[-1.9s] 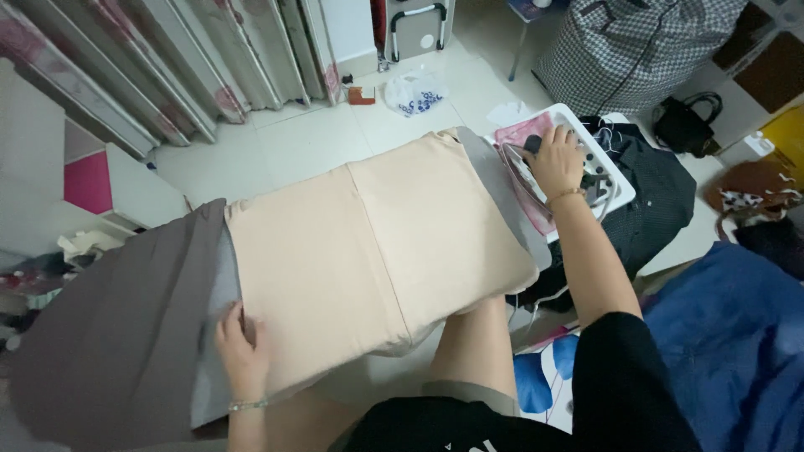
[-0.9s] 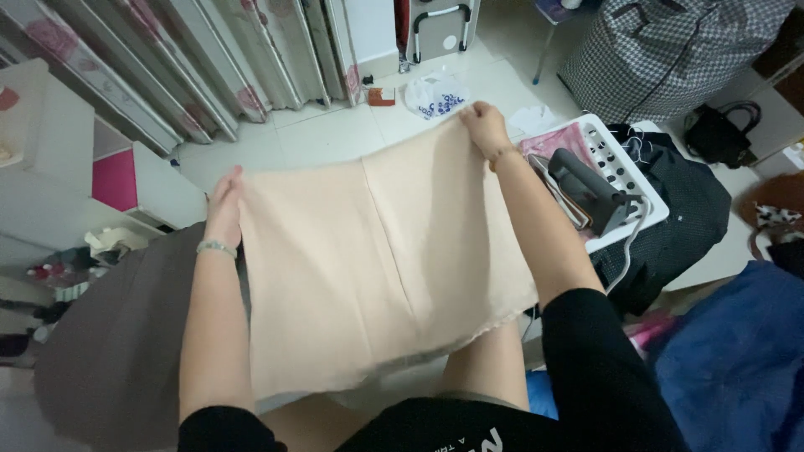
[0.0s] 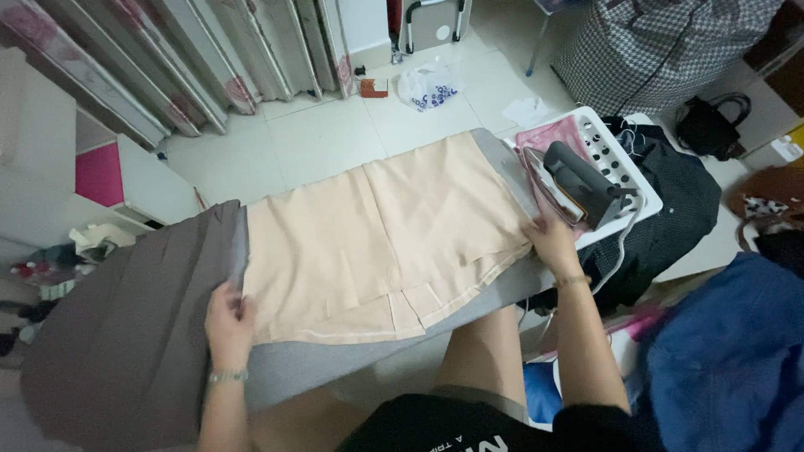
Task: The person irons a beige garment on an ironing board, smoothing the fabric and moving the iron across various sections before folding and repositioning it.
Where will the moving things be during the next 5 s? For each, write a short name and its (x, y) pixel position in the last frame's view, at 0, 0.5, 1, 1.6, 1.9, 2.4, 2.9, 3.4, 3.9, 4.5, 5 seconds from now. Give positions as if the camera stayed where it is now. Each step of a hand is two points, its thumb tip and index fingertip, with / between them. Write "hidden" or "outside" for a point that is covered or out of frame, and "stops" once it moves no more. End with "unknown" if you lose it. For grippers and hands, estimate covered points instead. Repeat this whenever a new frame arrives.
beige skirt: (381, 239) (382, 234) (383, 231) (386, 232) (385, 230) (385, 229) (384, 229) (387, 229) (385, 227) stops
grey and white steam iron: (573, 183) (573, 183) (573, 183) (573, 183) (573, 183) (573, 183) (573, 183) (573, 183) (573, 183) (558, 165) (545, 159)
left hand: (249, 297)/(230, 285) (232, 321)/(220, 311) (266, 330)/(253, 314) (327, 302)/(330, 293) (329, 313)/(332, 307) (259, 305)/(230, 300) (248, 308)/(237, 308) (361, 305)/(358, 276) (322, 317)/(315, 286) (261, 318)/(252, 303) (250, 314)/(241, 322)
right hand: (523, 220)/(531, 211) (551, 210)/(550, 221) (508, 248)/(517, 226) (465, 253)/(461, 249) (472, 260)/(468, 258) (533, 220)/(560, 220) (546, 212)/(550, 230) (444, 251)/(444, 224) (403, 328)/(403, 315) (550, 166)/(585, 153) (546, 138)/(570, 133)

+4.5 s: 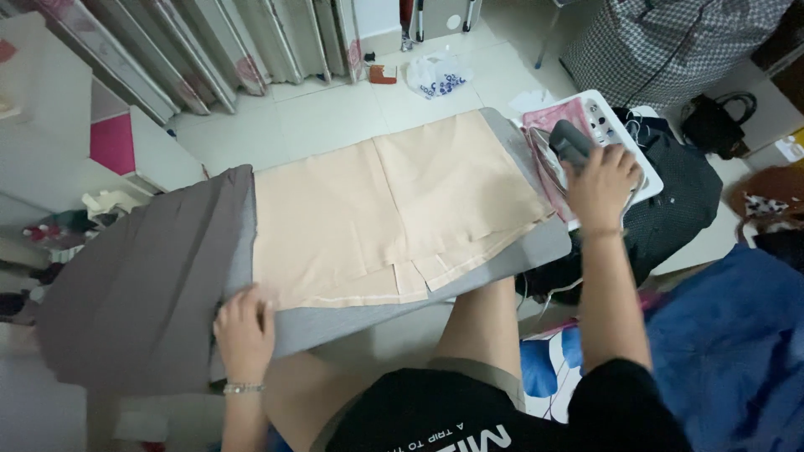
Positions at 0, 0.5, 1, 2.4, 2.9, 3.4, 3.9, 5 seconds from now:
grey and white steam iron: (575, 161) (565, 153) (356, 174) (338, 250) (338, 270) (339, 269) (336, 255) (346, 281)
left hand: (268, 304)/(260, 288) (257, 299)/(248, 307) (261, 304)/(257, 314) (247, 314)/(240, 317) (245, 314)/(237, 315) (246, 316)/(238, 317) stops
right hand: (564, 163)/(600, 152) (560, 135)/(585, 131) (337, 166)/(371, 149) (316, 255)/(342, 231) (328, 277)/(335, 252) (328, 275)/(336, 249) (326, 259)/(340, 233) (341, 286)/(344, 257)

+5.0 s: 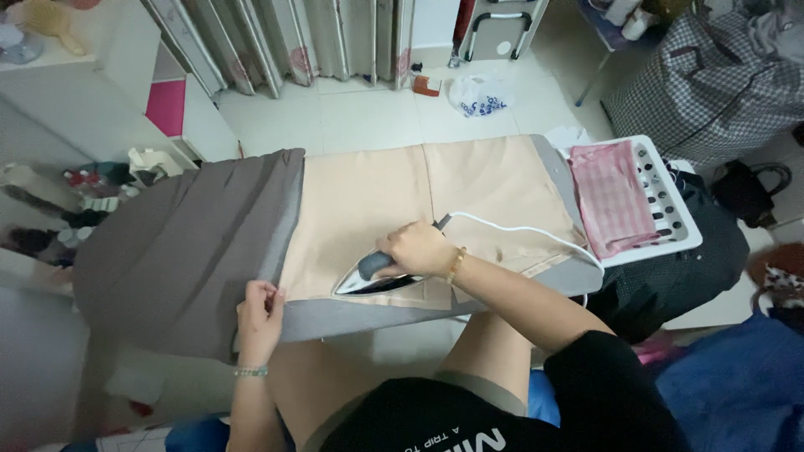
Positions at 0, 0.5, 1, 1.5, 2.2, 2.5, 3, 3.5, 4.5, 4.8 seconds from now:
grey and white steam iron: (388, 272) (387, 260) (383, 253) (389, 245) (364, 219) (348, 243) (337, 238) (338, 266) (356, 278) (363, 279)
left hand: (278, 292)/(271, 293) (276, 292)/(272, 293) (275, 291)/(269, 292) (275, 291)/(270, 290) (276, 294)/(270, 293) (274, 290)/(265, 287) (249, 293)/(246, 291) (245, 296)/(243, 293) (247, 300)/(246, 297) (246, 301)/(247, 298)
right hand: (379, 277)/(386, 250) (372, 267)/(385, 242) (372, 259)/(385, 235) (376, 247)/(389, 221) (351, 224)/(367, 201) (334, 248)/(347, 226) (325, 240)/(339, 218) (326, 274)/(335, 248) (348, 281)/(355, 257) (359, 285)/(367, 260)

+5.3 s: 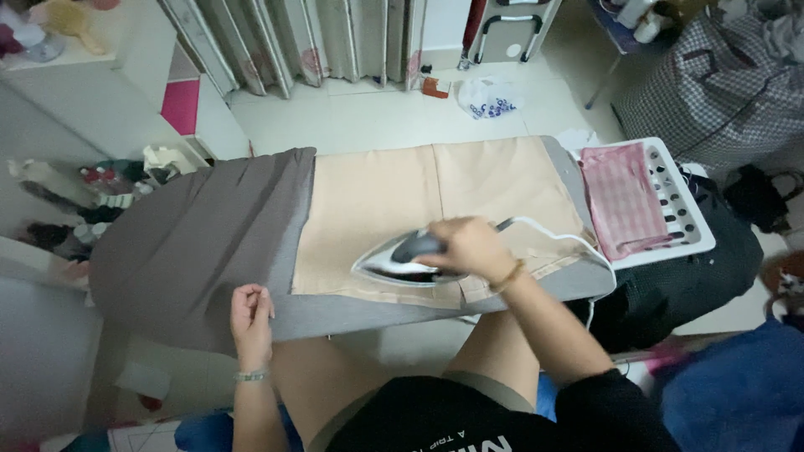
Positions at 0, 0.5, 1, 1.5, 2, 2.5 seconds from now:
grey and white steam iron: (415, 261) (513, 177) (505, 237) (507, 237) (511, 241) (517, 246)
left hand: (264, 293)/(264, 291) (259, 291)/(261, 293) (299, 298)/(287, 287) (345, 285)/(348, 266) (343, 275)/(344, 270) (339, 277)/(340, 272)
right hand: (417, 263)/(431, 237) (500, 162)/(528, 158) (491, 242)/(517, 225) (492, 241)/(515, 223) (496, 249)/(517, 227) (503, 250)/(525, 229)

